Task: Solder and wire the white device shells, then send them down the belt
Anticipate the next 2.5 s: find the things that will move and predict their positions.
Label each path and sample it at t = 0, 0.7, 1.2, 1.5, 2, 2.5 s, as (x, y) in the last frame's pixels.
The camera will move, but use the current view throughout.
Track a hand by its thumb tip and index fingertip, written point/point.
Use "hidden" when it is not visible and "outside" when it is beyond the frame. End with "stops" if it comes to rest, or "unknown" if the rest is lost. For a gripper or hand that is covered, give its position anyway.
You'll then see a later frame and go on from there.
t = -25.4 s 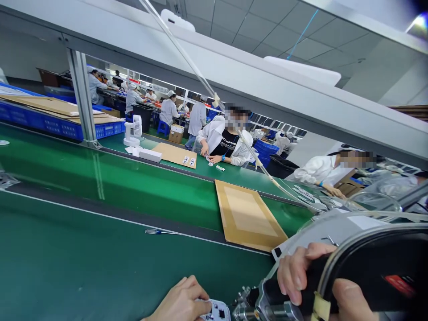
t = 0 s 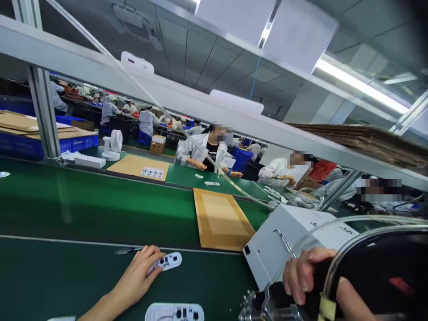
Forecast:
black electric screwdriver with feed tube: (348, 281) (318, 288) (298, 269) (292, 268) (261, 260) (248, 254)
white oval device shell with circuit board: (165, 262) (172, 285) (177, 293) (183, 301) stops
left hand: (159, 265)/(166, 259) (167, 291)/(175, 286) (171, 294)/(181, 296) (176, 305)/(189, 303) (175, 303)/(187, 303) (173, 305)/(186, 306)
right hand: (332, 270)/(309, 258) (316, 264)/(297, 255) (302, 263)/(284, 250) (309, 262)/(287, 250) (275, 250)/(260, 242) (260, 243)/(248, 236)

